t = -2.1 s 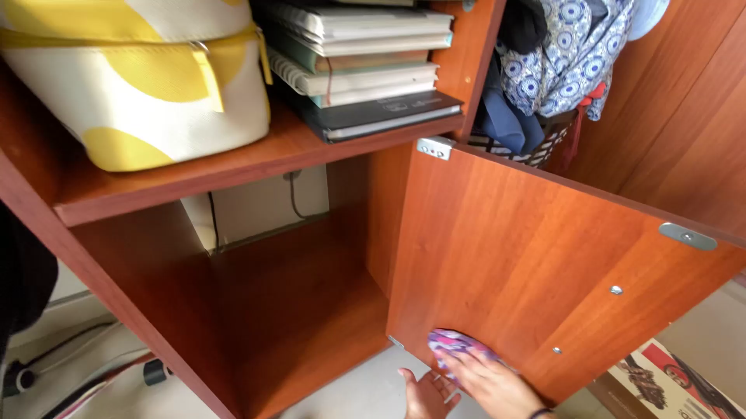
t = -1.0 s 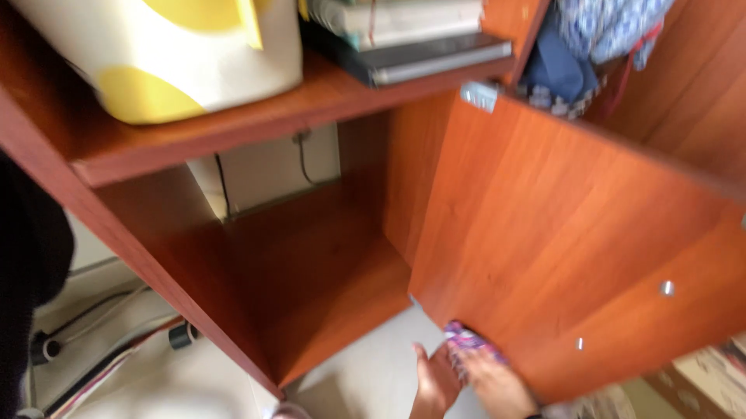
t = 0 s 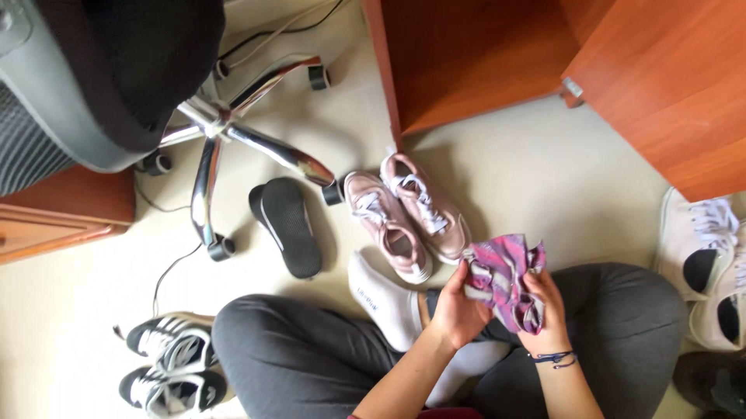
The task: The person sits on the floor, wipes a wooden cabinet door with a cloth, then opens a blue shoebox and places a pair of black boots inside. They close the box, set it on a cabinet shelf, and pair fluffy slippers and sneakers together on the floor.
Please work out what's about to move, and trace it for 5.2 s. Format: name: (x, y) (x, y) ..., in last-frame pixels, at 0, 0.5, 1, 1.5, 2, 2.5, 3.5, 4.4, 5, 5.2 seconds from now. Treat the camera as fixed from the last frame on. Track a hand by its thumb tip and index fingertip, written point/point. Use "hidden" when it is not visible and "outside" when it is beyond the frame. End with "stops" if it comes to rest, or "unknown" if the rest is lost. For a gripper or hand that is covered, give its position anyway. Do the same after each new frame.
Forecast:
pink and purple patterned cloth: (507, 279) (448, 295) (443, 283) (363, 304) (304, 392) stops
blue shoebox with white stripes: hidden hidden outside outside outside outside outside outside outside (469, 396)
left hand: (461, 259)/(497, 257) (416, 289)/(438, 284) (398, 291)/(408, 283) outside outside outside outside outside outside outside/(306, 409)
right hand: (530, 276)/(518, 254) (457, 290)/(446, 273) (444, 283)/(423, 275) (331, 349)/(315, 348) outside outside outside outside (465, 405)/(444, 360) (573, 356)/(553, 326)

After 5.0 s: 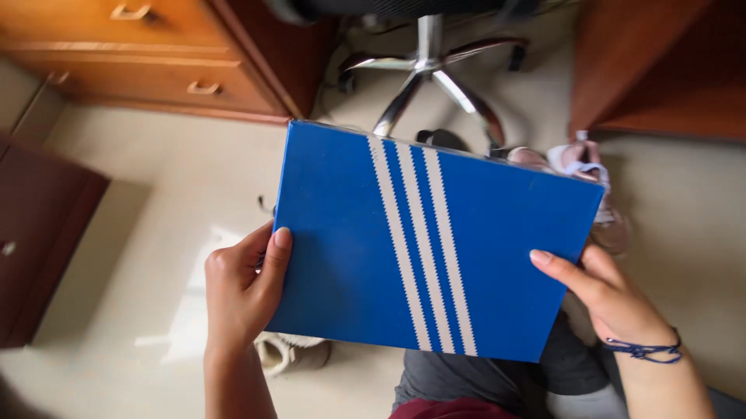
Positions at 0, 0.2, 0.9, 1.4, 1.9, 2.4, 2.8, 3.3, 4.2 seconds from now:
pink and purple patterned cloth: (331, 279) (331, 279) (331, 279) (331, 279) (331, 279) (331, 279) (351, 257) (382, 248) (672, 290)
blue shoebox with white stripes: (429, 242) (539, 230) (699, 282) (706, 288) (698, 289) (694, 275) stops
left hand: (287, 226)/(288, 219) (425, 181)/(414, 171) (663, 201)/(630, 204) (697, 190)/(661, 198) (607, 215)/(608, 199) (394, 240)/(383, 225) (361, 266)/(356, 258) (378, 258)/(369, 237) (664, 281)/(652, 276)
right hand: (541, 257)/(528, 226) (667, 268)/(648, 249) outside outside outside (524, 278)/(528, 263) (606, 309)/(633, 298) (592, 298)/(605, 281) (672, 315)/(673, 312)

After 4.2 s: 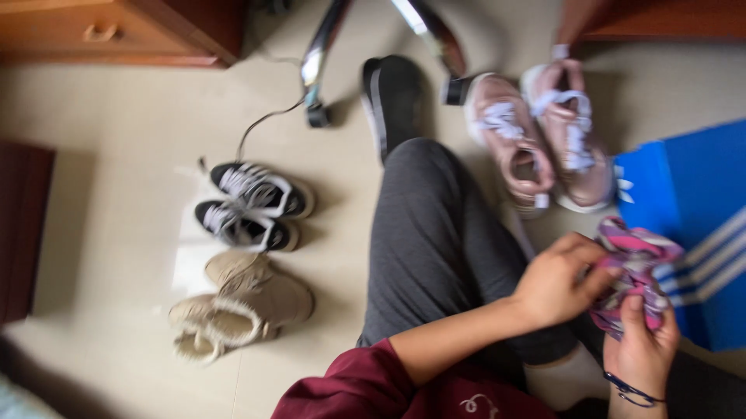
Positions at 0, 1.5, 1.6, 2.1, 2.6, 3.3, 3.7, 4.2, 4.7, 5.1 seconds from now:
pink and purple patterned cloth: (632, 275) (729, 251) (724, 245) (713, 266) (742, 155) (704, 225) (725, 206) (696, 107) (665, 224) (725, 270)
blue shoebox with white stripes: (690, 227) (690, 227) (690, 227) (662, 213) (672, 230) (690, 208) (688, 205) (693, 228) (680, 209) (667, 207)
left hand: (615, 274)/(605, 265) (585, 215)/(599, 184) (591, 212)/(599, 183) (634, 150)/(603, 135) (652, 142)/(628, 123) (650, 144)/(623, 127) (644, 149)/(619, 129) (593, 148)/(605, 150) (647, 150)/(615, 124) (641, 157)/(616, 123)
right hand: (634, 297)/(636, 293) (685, 261)/(740, 241) (680, 252)/(736, 236) (692, 272)/(736, 266) (697, 158)/(741, 128) (684, 232)/(714, 206) (675, 207)/(718, 177) (652, 124)/(670, 95) (635, 244)/(642, 212) (710, 283)/(735, 259)

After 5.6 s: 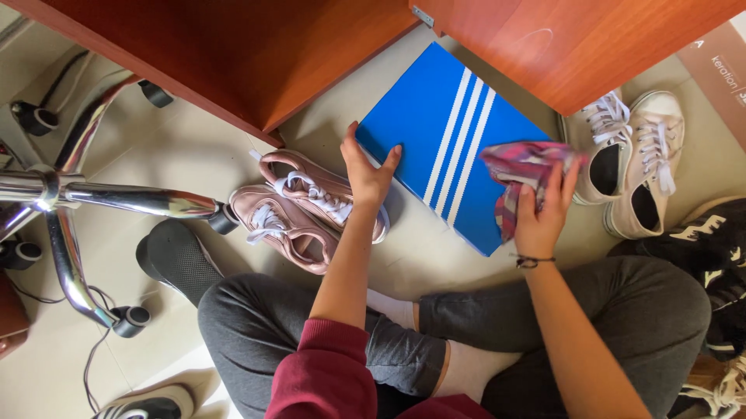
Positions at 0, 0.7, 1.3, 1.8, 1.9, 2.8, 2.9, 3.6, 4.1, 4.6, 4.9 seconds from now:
pink and purple patterned cloth: (527, 177) (496, 270) (565, 225) (554, 246) (550, 254) (512, 272) (507, 271) (492, 263) (416, 335) (408, 368) (413, 363)
blue shoebox with white stripes: (457, 145) (445, 180) (490, 158) (479, 174) (483, 174) (475, 163) stops
black suede ankle boot: hidden hidden (449, 155) (449, 155) (449, 155) (453, 154) (453, 162) (473, 193) (396, 289) (392, 300) (398, 295)
left hand: (398, 148)/(354, 122) (360, 145)/(334, 123) (382, 143)/(351, 116) (369, 160)/(349, 117) (372, 153)/(354, 110) (424, 177)/(424, 164) (425, 180)/(426, 168) (395, 200)/(401, 182) (330, 322)/(323, 305) (349, 416)/(344, 394) (362, 381)/(381, 354)
right hand: (526, 188)/(556, 161) (501, 270)/(500, 254) (577, 206)/(597, 196) (573, 227)/(563, 223) (568, 236)/(559, 231) (529, 255)/(522, 240) (526, 254)/(518, 240) (485, 266)/(504, 211) (407, 310)/(405, 296) (400, 327)/(399, 286) (403, 332)/(402, 288)

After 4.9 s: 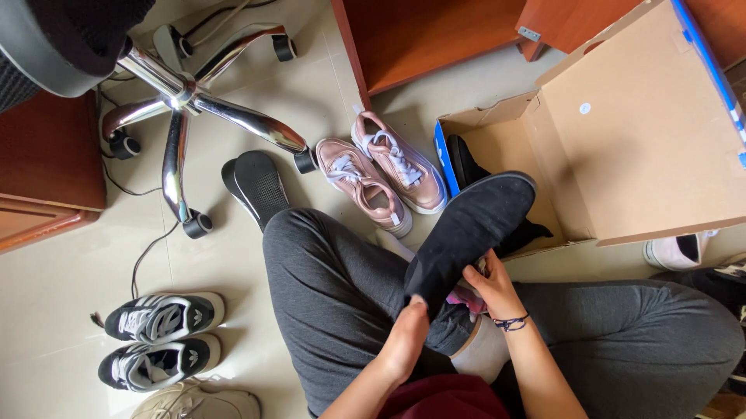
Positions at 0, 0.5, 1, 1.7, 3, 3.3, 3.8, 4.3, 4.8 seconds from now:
pink and purple patterned cloth: (469, 296) (483, 282) (471, 290) (390, 277) (477, 261) stops
black suede ankle boot: (469, 236) (461, 244) (426, 243) (443, 248) (425, 258) (432, 254) (421, 266) stops
left hand: (420, 297)/(438, 284) (477, 239)/(483, 216) (451, 242)/(453, 221) (440, 258)/(440, 238) (411, 279)/(413, 261) (404, 283)/(407, 266) (399, 286)/(405, 270) (396, 284)/(405, 269) (389, 285)/(401, 271)
right hand: (465, 267)/(468, 239) (469, 292)/(474, 283) (490, 307)/(478, 282) (399, 300)/(386, 279) (429, 280)/(424, 237) (435, 294)/(429, 242) (468, 246)/(461, 214) (472, 231)/(478, 207) (467, 224)/(477, 210)

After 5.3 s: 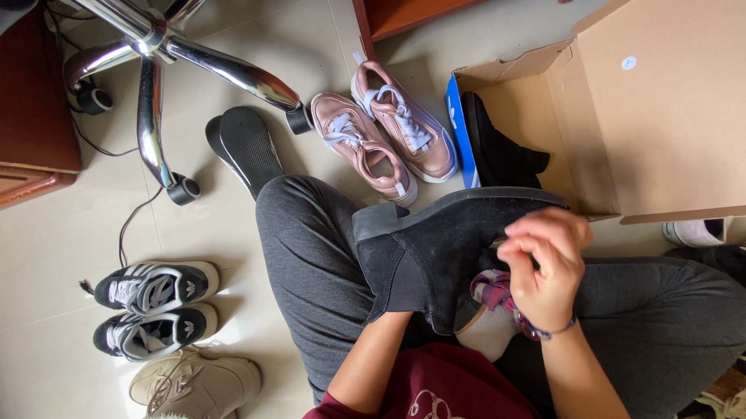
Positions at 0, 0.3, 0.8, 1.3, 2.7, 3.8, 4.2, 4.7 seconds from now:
black suede ankle boot: (441, 247) (449, 233) (458, 231) (468, 228) (452, 251) (453, 254) (462, 244) (452, 236)
left hand: (387, 266)/(400, 252) (418, 244)/(434, 230) unknown
right hand: (503, 243)/(507, 250) (606, 275)/(601, 283) (575, 247)/(563, 243) (495, 224)/(493, 181) (564, 238)/(572, 196) (586, 243)/(585, 193) (592, 247)/(598, 192) (540, 244)/(546, 188)

